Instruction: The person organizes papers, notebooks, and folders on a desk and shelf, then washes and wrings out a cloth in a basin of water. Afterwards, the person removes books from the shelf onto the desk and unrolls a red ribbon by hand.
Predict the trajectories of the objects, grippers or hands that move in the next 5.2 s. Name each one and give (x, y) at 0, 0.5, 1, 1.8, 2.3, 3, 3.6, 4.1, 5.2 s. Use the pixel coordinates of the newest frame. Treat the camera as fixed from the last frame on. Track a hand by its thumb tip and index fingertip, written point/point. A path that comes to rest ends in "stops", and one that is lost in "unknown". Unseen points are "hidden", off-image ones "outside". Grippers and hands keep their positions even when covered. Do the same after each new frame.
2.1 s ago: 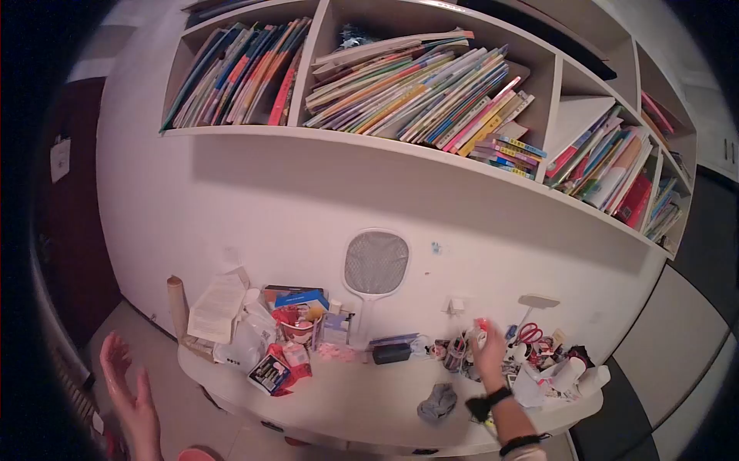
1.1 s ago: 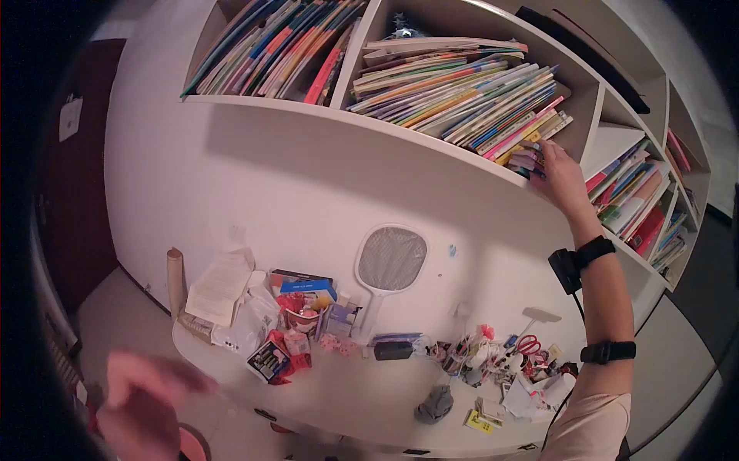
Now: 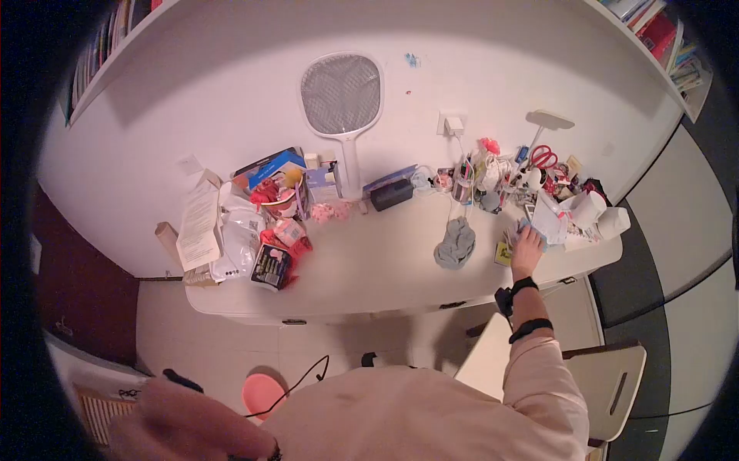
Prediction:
stack of small purple and teal books: hidden hidden outside (527, 223) (522, 234) stops
red and green dictionary: outside outside outside outside outside outside outside (534, 87) (429, 220)
right hand: (518, 236)/(527, 224) (506, 209)/(513, 190) unknown

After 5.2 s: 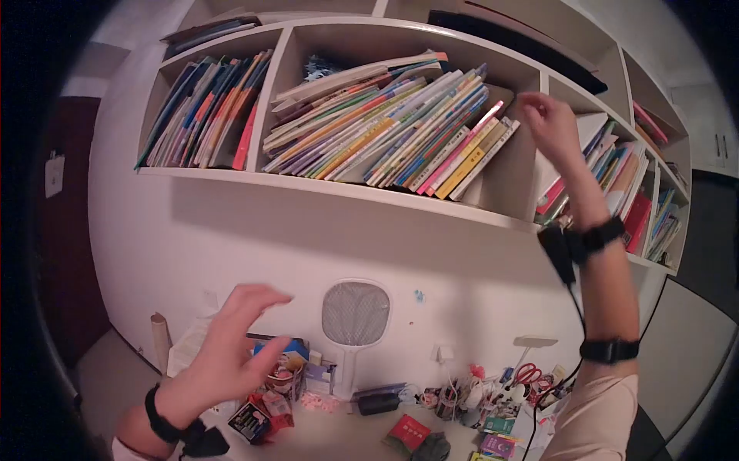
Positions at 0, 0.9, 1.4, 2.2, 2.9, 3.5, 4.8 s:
thin beige book: (500, 96) (500, 91) (502, 95) (593, 264) (526, 420) (515, 427) (515, 427)
left hand: (282, 340)/(287, 299) (372, 190)/(371, 131) (372, 191)/(372, 132) (366, 193)/(379, 146) (368, 209)/(383, 147) (372, 189)/(374, 131) (447, 167)/(443, 107)
right hand: (525, 103)/(522, 93) (494, 109)/(494, 97) (500, 104)/(498, 86) (613, 288)/(617, 272) (528, 429)/(529, 426) (535, 234)/(537, 220) (475, 115)/(496, 132)

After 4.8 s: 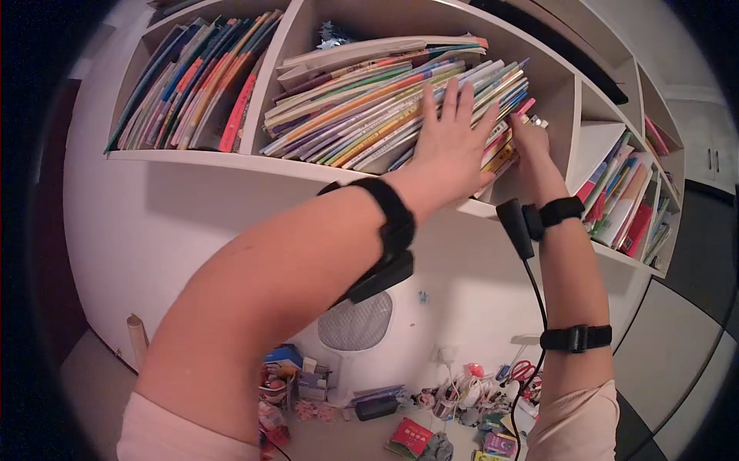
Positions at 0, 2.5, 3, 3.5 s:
stack of books with pink cover: (510, 144) hidden hidden (342, 441)

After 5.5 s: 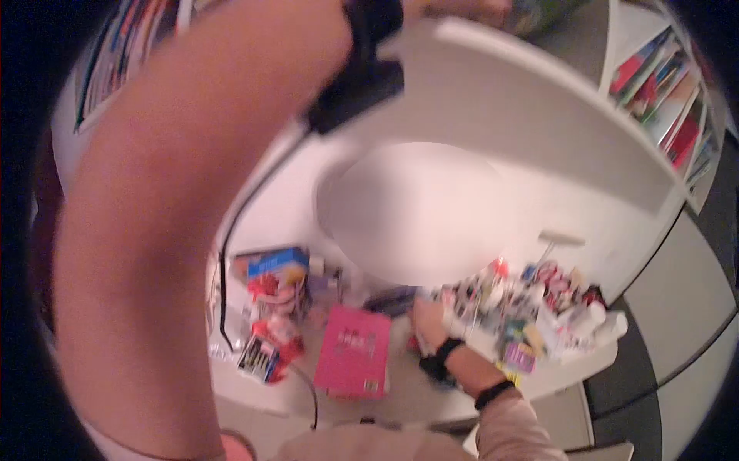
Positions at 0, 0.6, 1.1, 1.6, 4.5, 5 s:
small spiral notebook: (430, 328) (430, 346) stops
stack of colorful picture books: hidden outside outside outside (354, 351) (354, 351)
left hand: outside (516, 7)/outside outside outside outside outside
right hand: (408, 300)/(413, 300) outside/(562, 20) outside/(556, 4) outside (366, 320)/(358, 306) outside/(538, 17)

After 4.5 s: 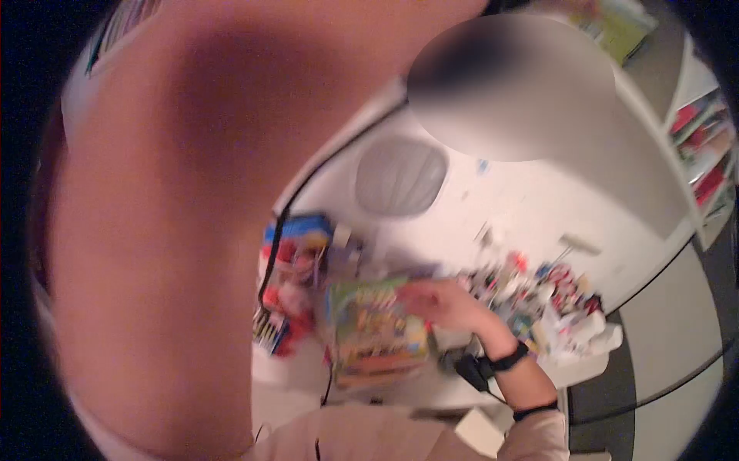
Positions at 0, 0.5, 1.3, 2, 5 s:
stack of workbooks with green and white cover: (612, 25) (596, 27) (560, 6) (553, 14) (383, 329)
left hand: (584, 13)/outside outside/(602, 15) outside outside unknown
right hand: (409, 305)/(401, 289) (652, 29)/(630, 49) outside outside/(599, 8) unknown

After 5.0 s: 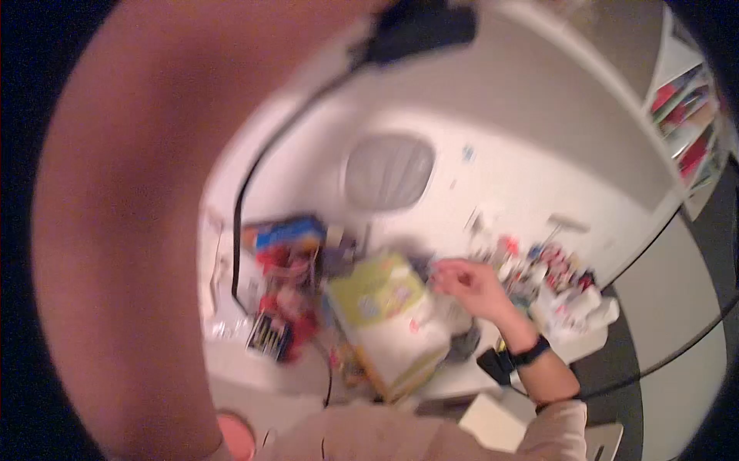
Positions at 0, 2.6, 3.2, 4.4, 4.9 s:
blue tinsel party hat: hidden hidden (179, 240) (156, 345) (156, 345)

